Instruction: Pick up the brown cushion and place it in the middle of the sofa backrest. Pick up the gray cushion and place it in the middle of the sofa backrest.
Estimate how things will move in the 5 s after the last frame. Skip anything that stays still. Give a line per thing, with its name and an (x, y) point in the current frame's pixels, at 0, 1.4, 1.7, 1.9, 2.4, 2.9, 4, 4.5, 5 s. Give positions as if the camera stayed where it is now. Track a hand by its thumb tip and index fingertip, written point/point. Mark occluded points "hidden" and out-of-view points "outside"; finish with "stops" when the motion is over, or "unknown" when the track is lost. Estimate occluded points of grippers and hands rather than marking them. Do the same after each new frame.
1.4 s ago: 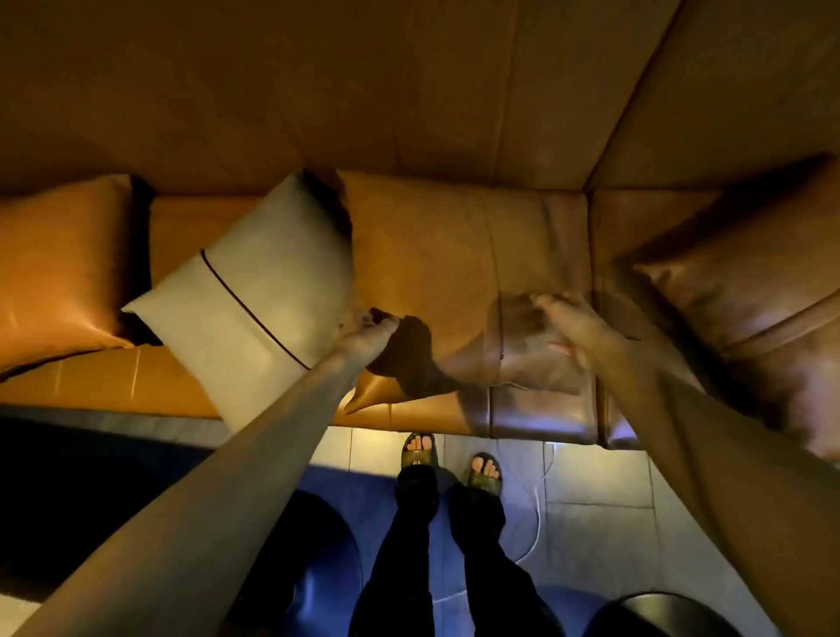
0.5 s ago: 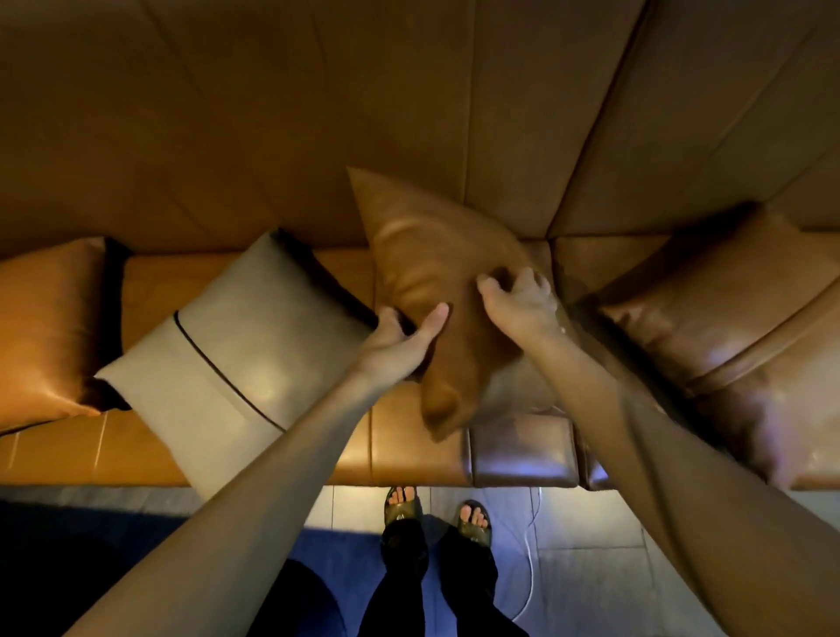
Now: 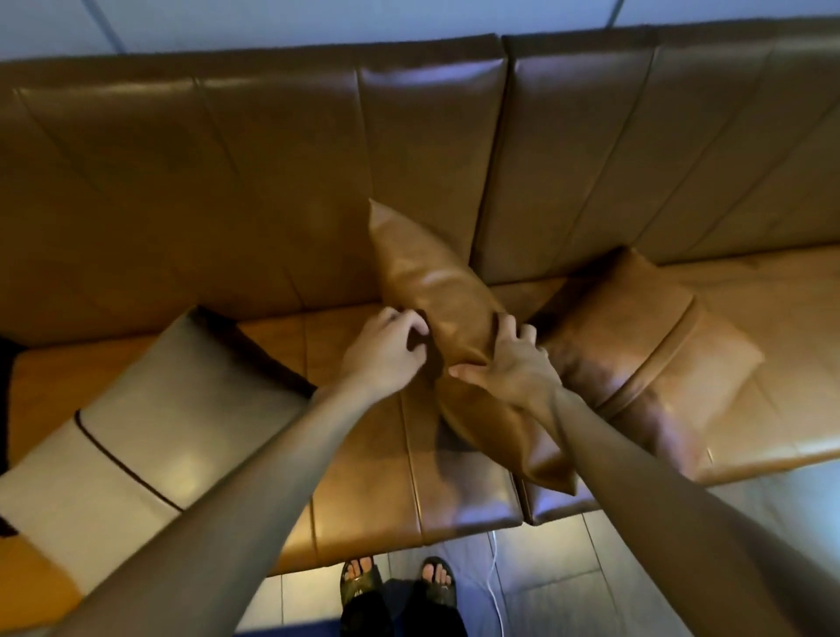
brown leather cushion: (466, 341) (413, 327) (394, 322) (392, 317) (396, 301) (388, 283) (397, 275) stops
gray leather cushion: (151, 447) (151, 447) (151, 447) (151, 447) (151, 447) (151, 447) (143, 468) (149, 471) (120, 437)
left hand: (423, 341)/(427, 328) (312, 302)/(300, 253) (299, 309)/(280, 258) (336, 321)/(329, 238) (353, 258)/(346, 205) (330, 250)/(309, 197) (94, 482)/(42, 530) (27, 486)/(47, 516) (22, 418)/(31, 444)

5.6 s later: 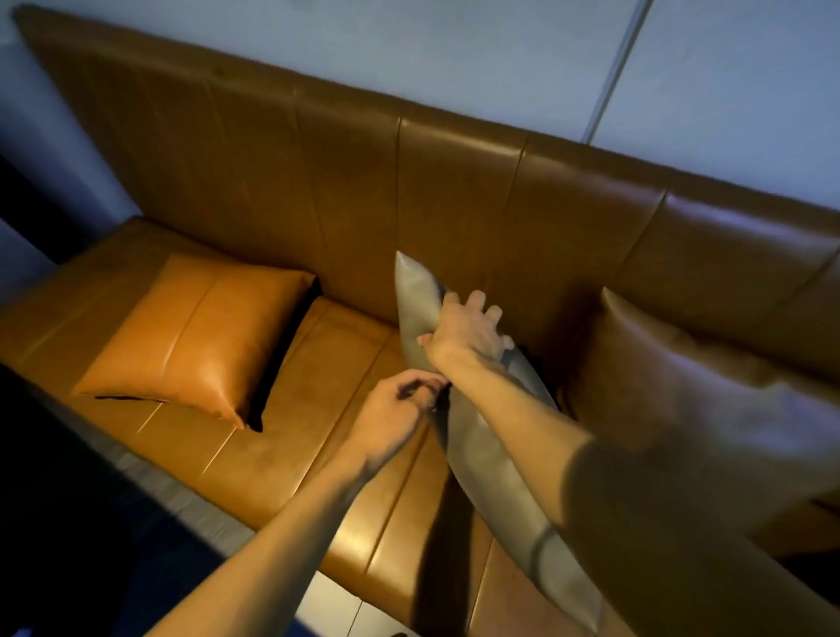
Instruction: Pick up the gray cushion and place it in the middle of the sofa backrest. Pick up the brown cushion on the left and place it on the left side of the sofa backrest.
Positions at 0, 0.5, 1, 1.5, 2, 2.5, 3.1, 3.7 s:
gray leather cushion: (488, 440) (463, 355) (433, 356) (434, 329) (447, 332) (458, 323) stops
left hand: (436, 386)/(448, 383) (328, 297)/(316, 317) (346, 272)/(316, 299) (371, 263)/(343, 263) (398, 282)/(392, 271) (344, 297)/(355, 305) (164, 350)/(171, 354) (128, 330)/(122, 344)
right hand: (423, 338)/(448, 302) (485, 277)/(482, 247) (534, 326)/(527, 308) (540, 317)/(543, 310) (544, 313)/(549, 330) (443, 316)/(440, 330) (245, 329)/(249, 338) (225, 341)/(264, 336)

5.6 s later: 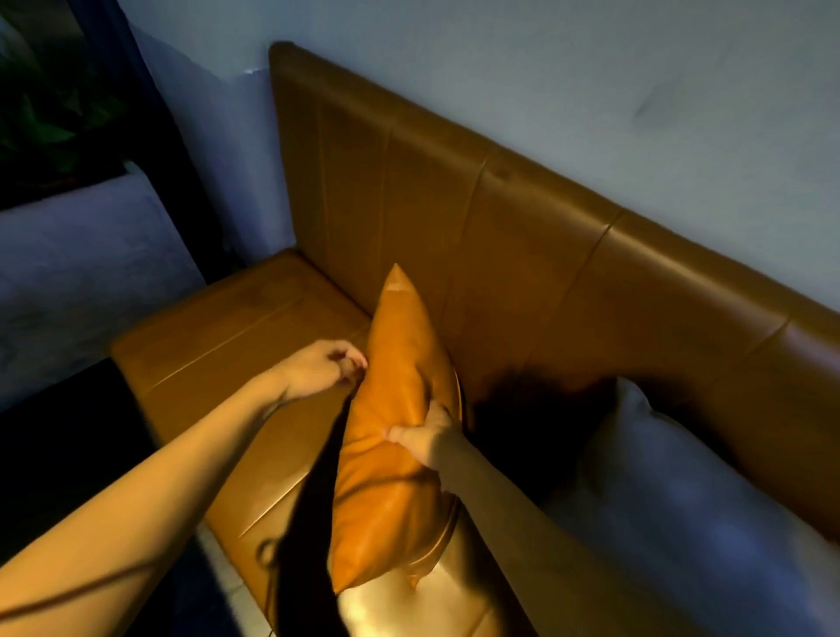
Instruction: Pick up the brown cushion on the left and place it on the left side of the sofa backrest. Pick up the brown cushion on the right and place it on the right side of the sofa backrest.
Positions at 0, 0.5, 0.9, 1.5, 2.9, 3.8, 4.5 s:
orange-brown leather cushion: (394, 433) (426, 423) (437, 422) (467, 415) (479, 383) outside hidden
left hand: (355, 366)/(368, 366) (351, 378)/(388, 306) (384, 364)/(394, 318) (418, 351)/(436, 302) (458, 345)/(471, 295) outside unknown
right hand: (378, 424)/(430, 396) (445, 412)/(442, 375) (452, 466)/(481, 390) (508, 412)/(519, 383) (536, 396)/(548, 356) outside unknown

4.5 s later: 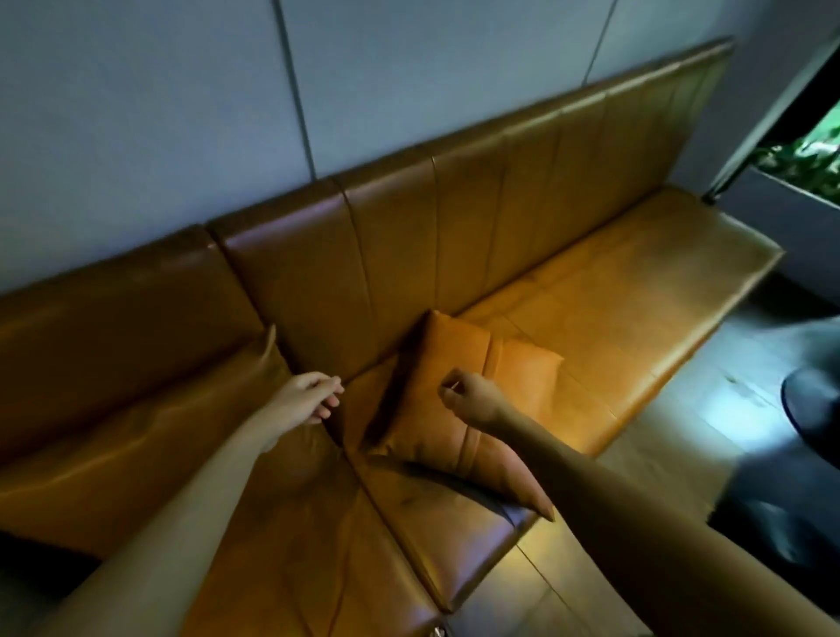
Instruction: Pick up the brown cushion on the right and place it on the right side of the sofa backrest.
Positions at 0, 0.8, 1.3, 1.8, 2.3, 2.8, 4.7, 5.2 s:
brown leather cushion with seam flap: (472, 405) (472, 405) (467, 399) (472, 380) (451, 372) (443, 361) (415, 348) (422, 347)
left hand: (338, 382)/(344, 399) (405, 432)/(393, 413) (414, 422)/(396, 422) (444, 317)/(425, 338) (446, 302)/(443, 322) (355, 386)/(349, 316) unknown
right hand: (445, 392)/(443, 390) (461, 466)/(508, 411) (478, 448)/(515, 403) (493, 365)/(503, 335) (483, 341)/(484, 322) (525, 281)/(520, 283) (350, 339)/(351, 292) (363, 344)/(356, 296)

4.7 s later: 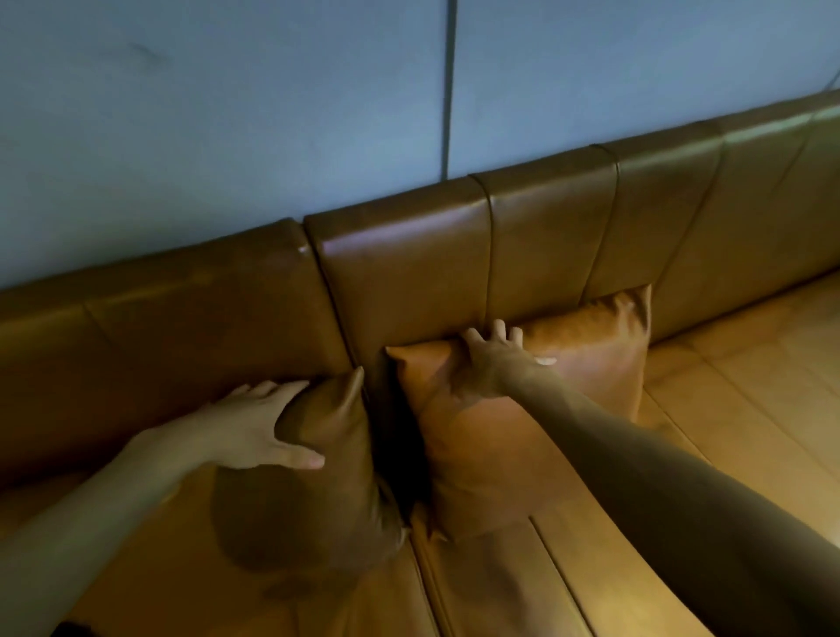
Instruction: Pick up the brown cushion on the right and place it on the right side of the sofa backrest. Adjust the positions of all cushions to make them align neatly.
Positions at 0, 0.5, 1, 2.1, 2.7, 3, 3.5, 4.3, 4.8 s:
brown leather cushion with seam flap: (525, 414) (526, 416) (500, 427) (459, 432) stops
right hand: (454, 399)/(462, 332) (471, 410)/(469, 339) (440, 420)/(434, 354) (191, 431)/(196, 389) (34, 587)/(59, 462) (44, 567)/(63, 477) (39, 563)/(59, 477) outside outside

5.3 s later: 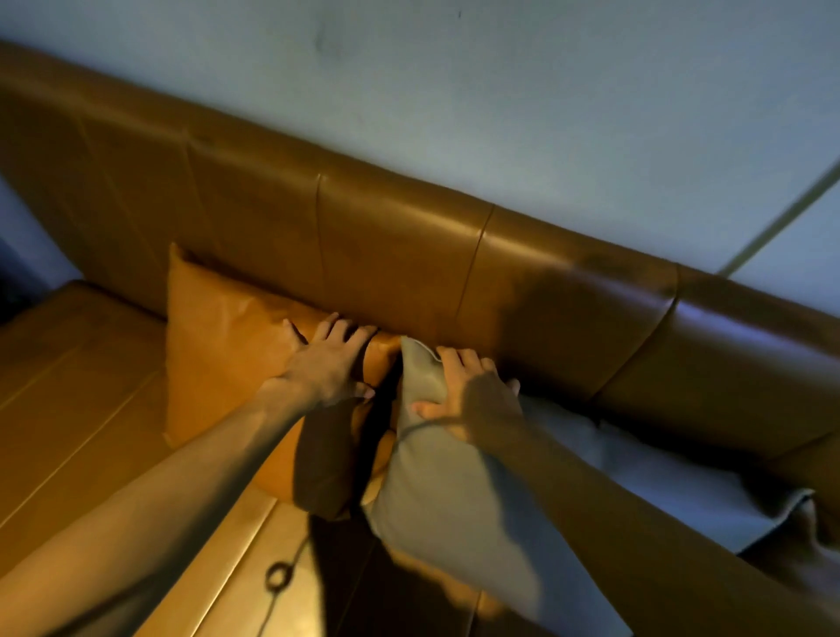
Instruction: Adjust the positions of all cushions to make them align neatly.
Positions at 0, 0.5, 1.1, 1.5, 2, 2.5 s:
orange-brown leather cushion: (269, 381) (287, 388) stops
left hand: (374, 387)/(372, 325) (388, 371)/(374, 329) (374, 417)/(384, 349) (372, 405)/(382, 333) (511, 380)/(494, 335) (714, 558)/(719, 459)
right hand: (414, 403)/(439, 348) (416, 396)/(440, 349) (416, 410)/(444, 358) (429, 408)/(458, 354) (567, 404)/(573, 381) outside

